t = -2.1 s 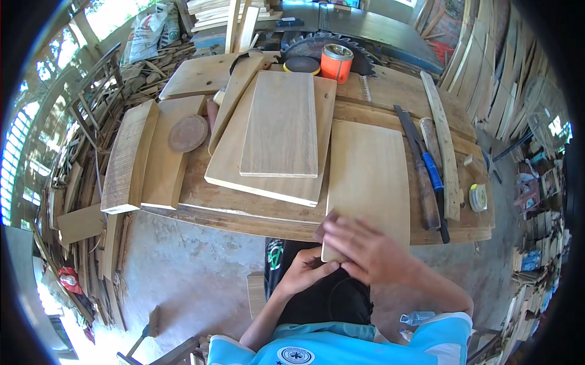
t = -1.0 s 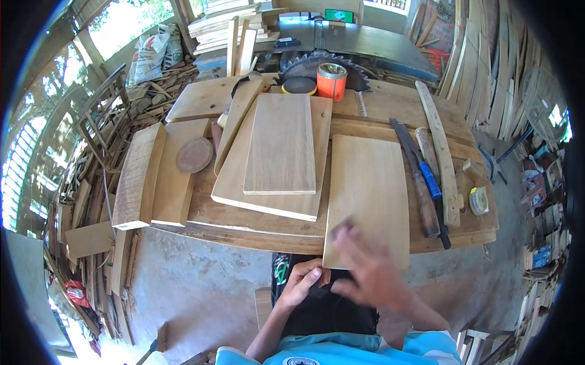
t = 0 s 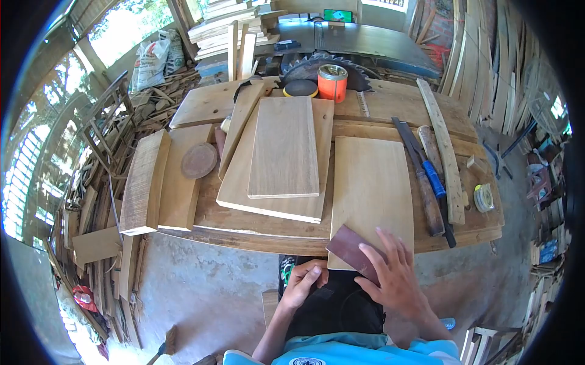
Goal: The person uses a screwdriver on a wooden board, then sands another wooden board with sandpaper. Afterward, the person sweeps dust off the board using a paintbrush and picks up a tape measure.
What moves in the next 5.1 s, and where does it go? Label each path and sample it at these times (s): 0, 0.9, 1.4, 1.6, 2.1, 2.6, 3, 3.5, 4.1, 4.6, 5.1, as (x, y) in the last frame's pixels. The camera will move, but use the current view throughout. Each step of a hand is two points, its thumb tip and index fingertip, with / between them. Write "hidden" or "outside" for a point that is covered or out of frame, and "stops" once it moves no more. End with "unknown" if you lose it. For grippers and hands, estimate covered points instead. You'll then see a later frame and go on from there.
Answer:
light rectangular wooden board with rounded corners: (373, 201) (372, 202) (373, 202) (373, 202) (373, 202) (373, 203) (364, 210) (355, 234) stops
maroon sandpaper: (355, 252) (363, 259) (367, 256) (372, 258) (395, 263) (391, 273) (379, 283) (391, 257) (393, 265) (369, 284) (364, 276)
left hand: (316, 266)/(330, 272) (342, 273)/(347, 280) (345, 271)/(348, 281) (345, 270)/(349, 281) (362, 258)/(364, 271) (360, 256)/(364, 268) (338, 267)/(340, 265) (313, 290)/(308, 271) (323, 299)/(324, 280) stops
right hand: (360, 281)/(361, 249) (373, 288)/(377, 272) (377, 286)/(380, 270) (380, 287)/(384, 268) (399, 286)/(402, 266) (397, 297)/(399, 278) (386, 303)/(386, 280) (401, 277)/(402, 249) (393, 288)/(396, 266) (381, 297)/(375, 282) (384, 276)/(384, 259)

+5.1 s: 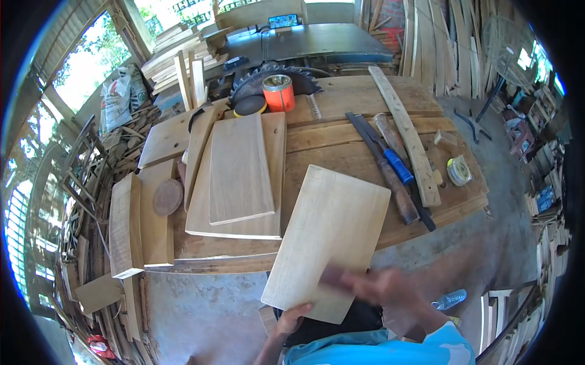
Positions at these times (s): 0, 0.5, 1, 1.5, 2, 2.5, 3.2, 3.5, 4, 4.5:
light rectangular wooden board with rounded corners: (328, 241) (328, 244) (326, 252) stops
maroon sandpaper: (341, 279) (344, 263) (344, 267) (354, 222) (356, 193) (320, 227) (348, 192) (342, 205) (330, 209) (336, 183)
left hand: (311, 307)/(313, 289) (300, 306)/(303, 286) (308, 333)/(337, 298) (326, 326)/(337, 305) (328, 327)/(339, 306) (329, 328)/(340, 306) (331, 324)/(341, 303) (332, 324)/(341, 304) (333, 326)/(340, 306) (337, 329)/(344, 309)
right hand: (363, 275)/(358, 259) (358, 274)/(353, 256) (352, 286)/(350, 263) (354, 240)/(368, 199) (357, 216)/(364, 179) (330, 248)/(322, 215) (356, 223)/(351, 189) (351, 231)/(346, 198) (348, 216)/(346, 185) (347, 199)/(344, 169)

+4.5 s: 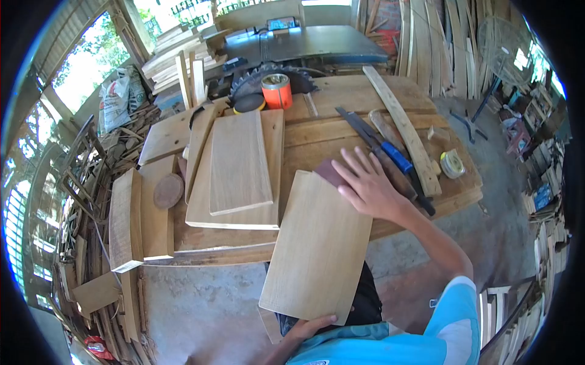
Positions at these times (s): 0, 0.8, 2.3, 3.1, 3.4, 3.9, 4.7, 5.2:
light rectangular wooden board with rounded corners: (320, 245) (321, 247) (323, 248) (332, 236) (333, 237) (333, 238) (332, 235) (333, 233)
maroon sandpaper: (333, 174) (300, 205) (304, 206) (320, 174) (317, 176) (318, 176) (301, 238) (315, 219)
left hand: (336, 319)/(343, 300) (342, 318)/(345, 297) (338, 322)/(342, 303) (359, 305)/(366, 288) (360, 306)/(364, 289) (357, 314)/(367, 283) (357, 313)/(365, 287) (362, 312)/(365, 295)
right hand: (343, 189)/(340, 161) (311, 223)/(299, 199) (316, 215)/(300, 190) (320, 183)/(310, 158) (320, 182)/(311, 157) (320, 183)/(312, 158) (316, 253)/(295, 230) (315, 240)/(302, 213)

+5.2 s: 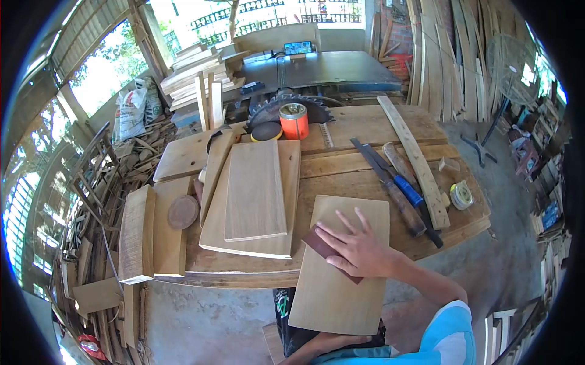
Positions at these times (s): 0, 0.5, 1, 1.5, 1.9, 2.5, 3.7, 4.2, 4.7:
light rectangular wooden board with rounded corners: (343, 263) (341, 242) (344, 241) (342, 238) (345, 232) (340, 232) stops
maroon sandpaper: (327, 251) (334, 257) (345, 266) (345, 265) (356, 288) (226, 264) (240, 240) (235, 241) (235, 241)
paintbrush with wooden handle: hidden hidden hidden hidden hidden hidden (452, 191) (438, 182) (405, 267)
left hand: (366, 339)/(370, 322) (375, 328)/(383, 312) (344, 266)/(344, 237) (342, 266)/(332, 235) (349, 292)/(341, 262) (247, 276)/(208, 248) (253, 253)/(222, 235) (250, 251)/(219, 235) (248, 250)/(218, 235)
right hand: (326, 270)/(315, 244) (351, 265)/(343, 232) (378, 297)/(357, 299) (383, 281)/(354, 290) (394, 271)/(370, 281) (438, 179)/(433, 166) (443, 181)/(443, 178) (431, 192)/(432, 169) (397, 288)/(377, 283)

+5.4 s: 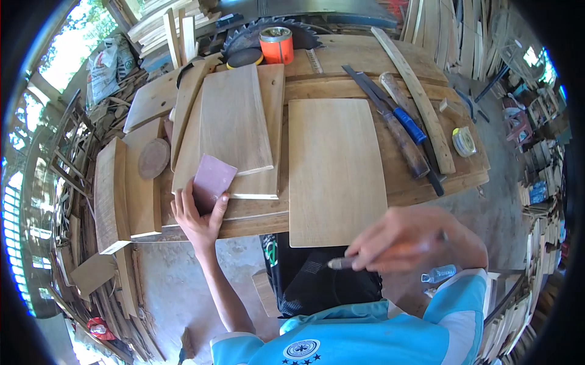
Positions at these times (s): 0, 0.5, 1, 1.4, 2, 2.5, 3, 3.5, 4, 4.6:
paintbrush with wooden handle: (379, 255) (359, 219) (345, 186) (323, 191) (306, 229) (302, 175) (312, 60) (304, 79) (327, 68) (341, 66)
right hand: (369, 264)/(355, 265) (347, 234)/(339, 233) (329, 216)/(326, 211) (299, 222)/(302, 211) (303, 257)/(294, 248) (296, 201)/(289, 191) (305, 73)/(301, 68) (299, 93)/(293, 86) (320, 79)/(319, 75) (331, 69)/(329, 63)

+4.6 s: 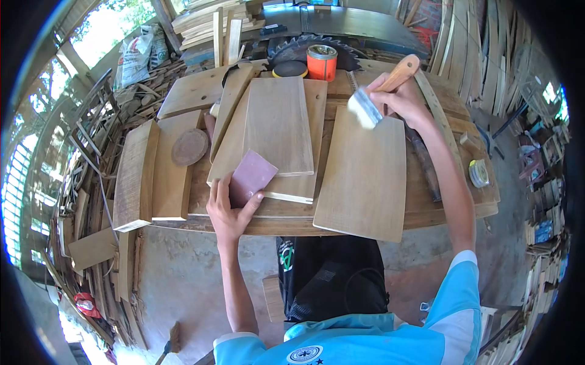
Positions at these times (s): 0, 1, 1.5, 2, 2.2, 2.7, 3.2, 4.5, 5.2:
paintbrush with wooden handle: (382, 92) (413, 107) (420, 141) (421, 169) (428, 163) (416, 178) (432, 131) (364, 194) (381, 101)
right hand: (374, 93)/(372, 88) (405, 115)/(403, 109) (415, 159)/(408, 153) (410, 186)/(407, 180) (415, 188)/(412, 183) (407, 195)/(399, 183) (438, 118)/(434, 118) (358, 204)/(357, 198) (372, 107)/(375, 106)

